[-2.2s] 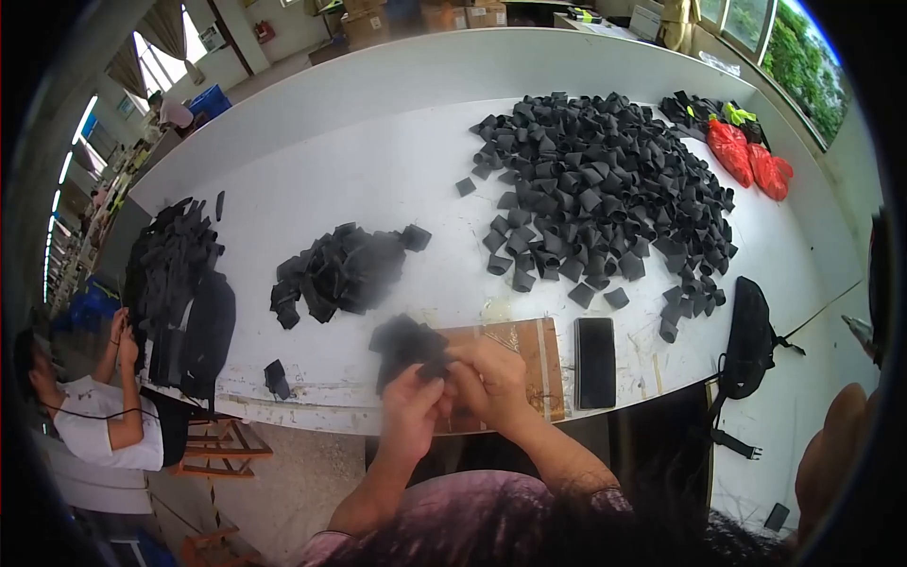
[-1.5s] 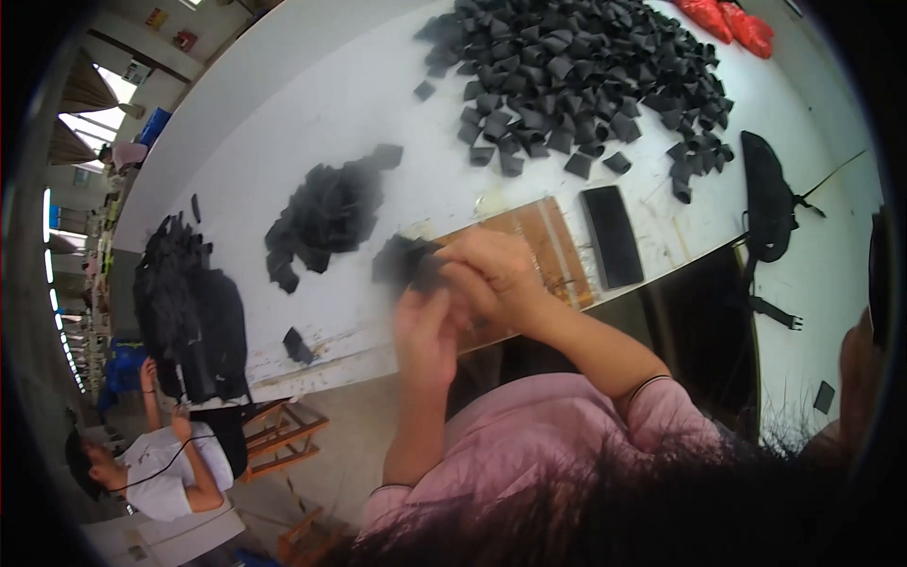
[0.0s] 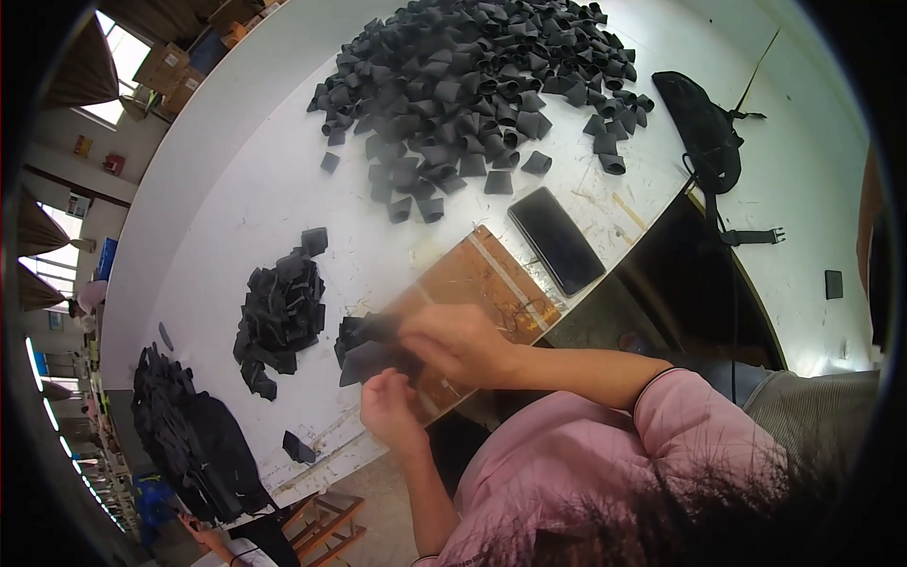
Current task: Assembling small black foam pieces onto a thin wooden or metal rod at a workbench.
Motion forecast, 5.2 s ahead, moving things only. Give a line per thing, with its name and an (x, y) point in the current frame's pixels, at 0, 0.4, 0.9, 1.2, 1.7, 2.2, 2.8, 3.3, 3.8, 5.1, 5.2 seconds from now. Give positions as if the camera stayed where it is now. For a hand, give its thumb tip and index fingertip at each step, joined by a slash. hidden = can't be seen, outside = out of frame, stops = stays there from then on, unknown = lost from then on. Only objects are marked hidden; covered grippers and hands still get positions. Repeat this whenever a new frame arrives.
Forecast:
left hand: (393, 377)/(392, 374) (397, 373)/(394, 369) (418, 376)/(418, 372) (403, 372)/(402, 368) (417, 375)/(415, 373) (411, 371)/(408, 368) (422, 372)/(420, 368) (419, 371)/(416, 367) (423, 369)/(422, 365) stops
right hand: (411, 345)/(408, 336) (430, 313)/(425, 306) (502, 285)/(499, 281) (675, 155)/(689, 140) (587, 212)/(592, 196) (598, 201)/(593, 204) (606, 203)/(601, 205) (604, 202)/(598, 201) (671, 165)/(675, 156) (488, 284)/(486, 285) (487, 283)/(486, 284)

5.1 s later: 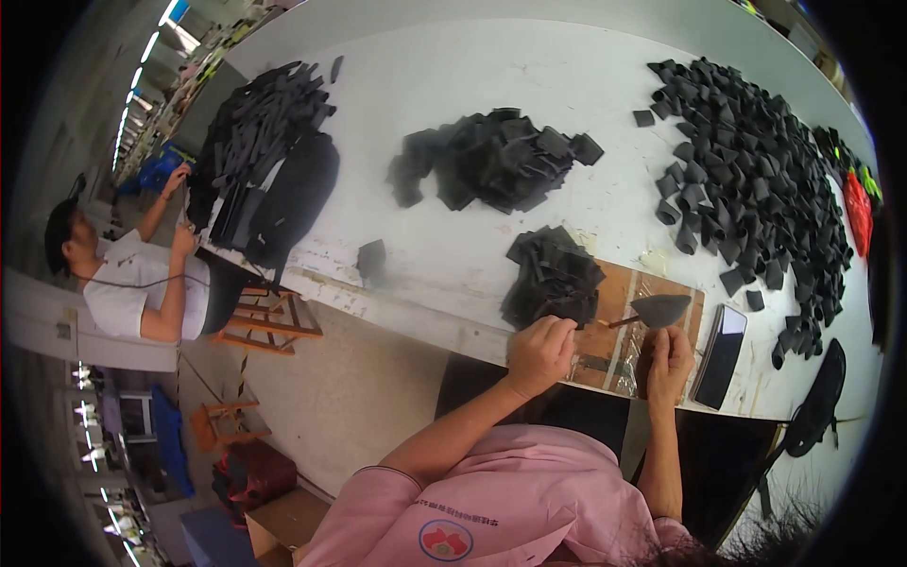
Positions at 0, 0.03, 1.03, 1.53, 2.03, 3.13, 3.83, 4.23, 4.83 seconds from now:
small black foam sleeve: (660, 309) (660, 309) (656, 307) (813, 198) hidden hidden hidden hidden hidden
left hand: (568, 332)/(569, 326) (568, 331)/(570, 326) (607, 316)/(606, 256) (543, 247)/(544, 239) (551, 252)/(545, 247) (548, 278)/(544, 280) (539, 286)/(538, 288) (545, 295)/(543, 296) (572, 314)/(569, 315)
right hand: (662, 331)/(657, 330) (663, 331)/(657, 330) (667, 330)/(682, 299) (813, 219)/(789, 214) (643, 346)/(629, 346) (600, 341)/(601, 339) (594, 340)/(597, 338) (596, 343)/(598, 341) (615, 343)/(616, 328)

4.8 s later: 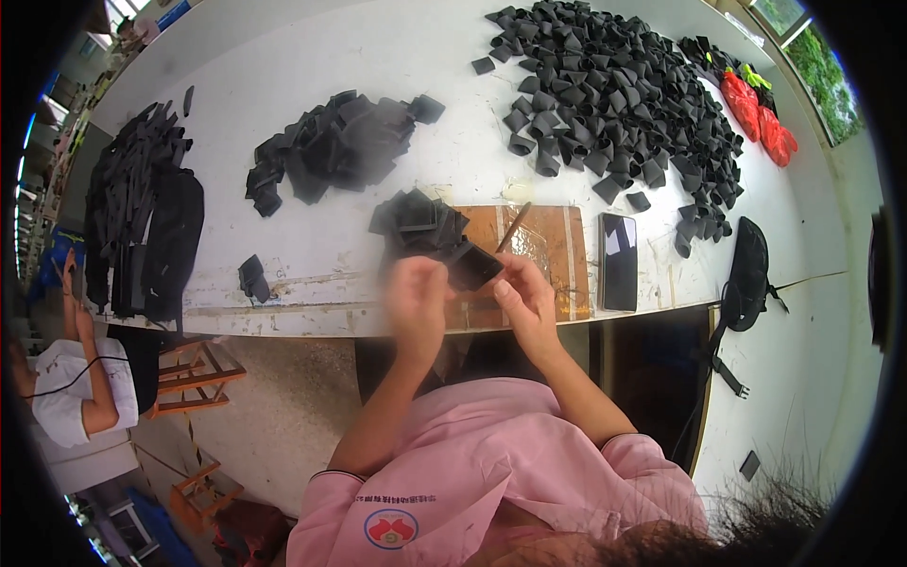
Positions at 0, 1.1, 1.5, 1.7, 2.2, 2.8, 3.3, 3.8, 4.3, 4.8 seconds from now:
small black foam sleeve: (475, 266) (514, 289) (511, 274) (511, 284) (516, 278) (508, 224) (478, 207) (493, 214) (527, 245) (511, 277)
left hand: (442, 266)/(440, 269) (502, 290)/(498, 285) (498, 294)/(488, 265) (499, 291)/(494, 262) (485, 255)/(508, 204) (490, 202)/(493, 169) (439, 203)/(451, 187) (481, 222)/(482, 194) (521, 275)/(511, 255) (501, 289)/(498, 282)
right hand: (497, 281)/(494, 267) (520, 295)/(526, 288) (522, 281)/(524, 270) (529, 284)/(526, 283) (542, 223)/(533, 256) (526, 215)/(530, 202) (513, 231)/(525, 217) (518, 229)/(530, 223) (555, 251)/(541, 267) (525, 299)/(532, 289)

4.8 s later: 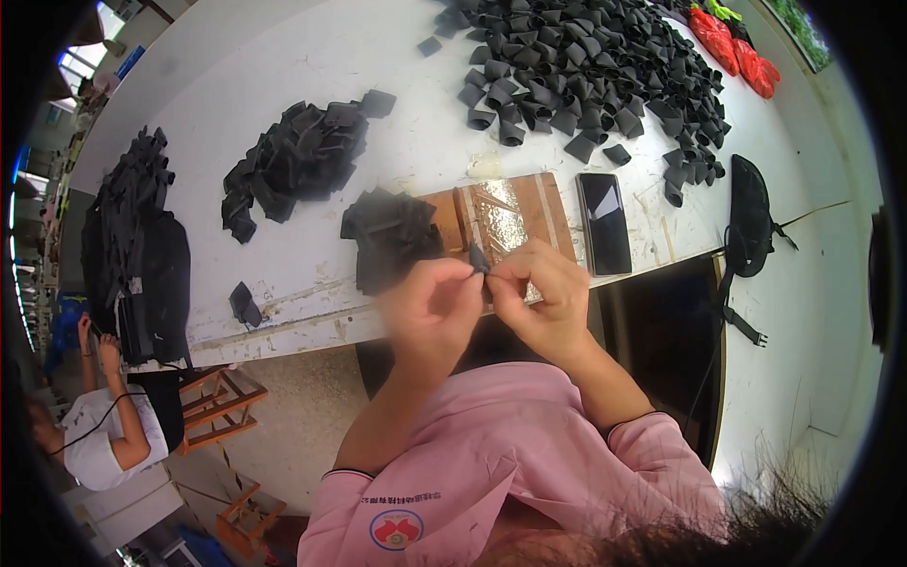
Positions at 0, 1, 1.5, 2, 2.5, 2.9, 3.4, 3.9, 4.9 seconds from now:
small black foam sleeve: hidden hidden (473, 273) (474, 278) (459, 269) (468, 272) (457, 287) (438, 210) (444, 209)
left hand: (468, 276)/(463, 270) (367, 234)/(360, 226) (448, 283)/(449, 270) (463, 286)/(463, 283) (464, 289)/(459, 281) (457, 286)/(450, 264) (416, 265)/(446, 226) (410, 201)/(421, 182) (395, 210)/(395, 202)
right hand: (495, 282)/(500, 271) (462, 278)/(461, 275) (477, 251)/(467, 263) (475, 257)/(469, 268) (468, 289)/(473, 274) (479, 267)/(478, 262) (478, 241)/(478, 269) (455, 178)/(464, 214) (461, 222)/(474, 212)

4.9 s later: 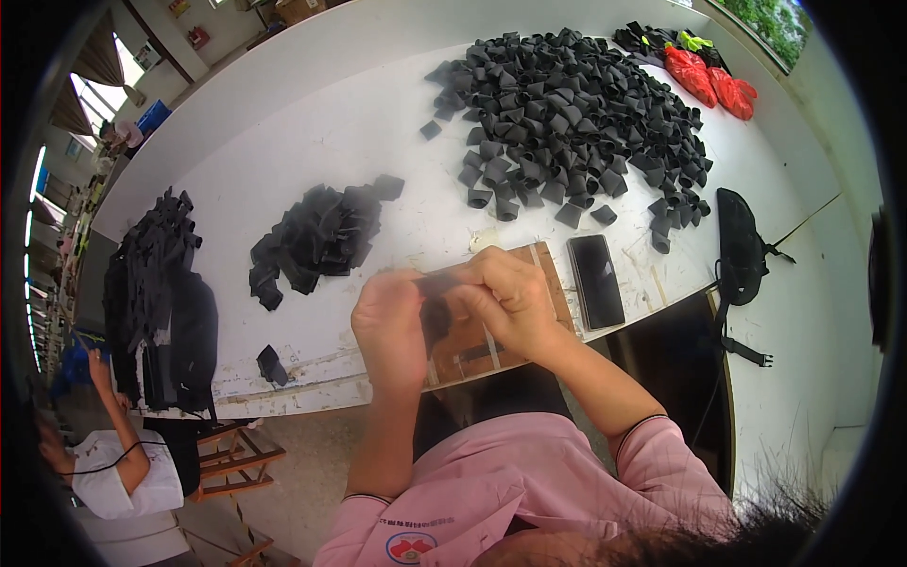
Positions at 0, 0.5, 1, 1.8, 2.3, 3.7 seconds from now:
small black foam sleeve: hidden hidden hidden hidden (446, 339) (472, 326)
left hand: (404, 285)/(405, 278) (441, 285)/(445, 286) (436, 288)/(433, 269) (403, 309)/(396, 303) (416, 326)/(426, 322) (449, 330)/(441, 312)
right hand: (457, 292)/(468, 284) (458, 284)/(465, 277) (458, 289)/(467, 282) (500, 277)/(489, 290) (454, 322)/(451, 326) (485, 310)/(482, 325)

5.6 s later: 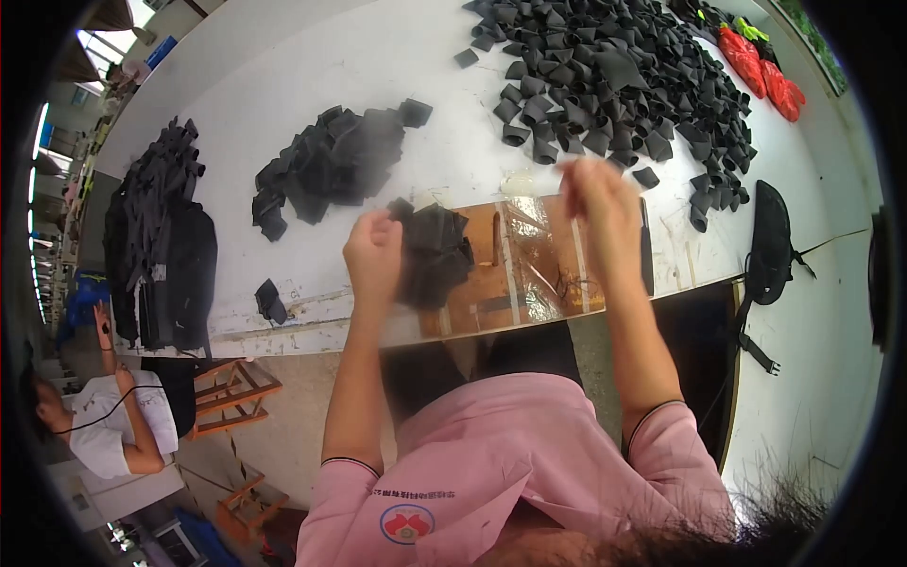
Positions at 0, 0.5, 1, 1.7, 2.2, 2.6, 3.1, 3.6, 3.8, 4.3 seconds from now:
small black foam sleeve: hidden (434, 277) (478, 305) (491, 283) (485, 241) (491, 240) (465, 225) (467, 235) (465, 231) (661, 62)
left hand: (396, 225)/(387, 216) (409, 266)/(416, 257) (450, 295)/(459, 295) (475, 286)/(468, 270) (443, 235)/(457, 212) (466, 219)/(453, 182) (426, 226)/(431, 216) (431, 239)/(434, 233) (450, 221)/(446, 199) (384, 218)/(375, 208)
right hand: (577, 161)/(559, 178) (457, 264)/(449, 273) (482, 290)/(465, 301) (504, 276)/(507, 273) (506, 198)/(507, 239) (504, 222)/(508, 210) (490, 241)/(501, 214) (495, 239)/(505, 227) (496, 238)/(504, 227) (585, 153)/(550, 168)

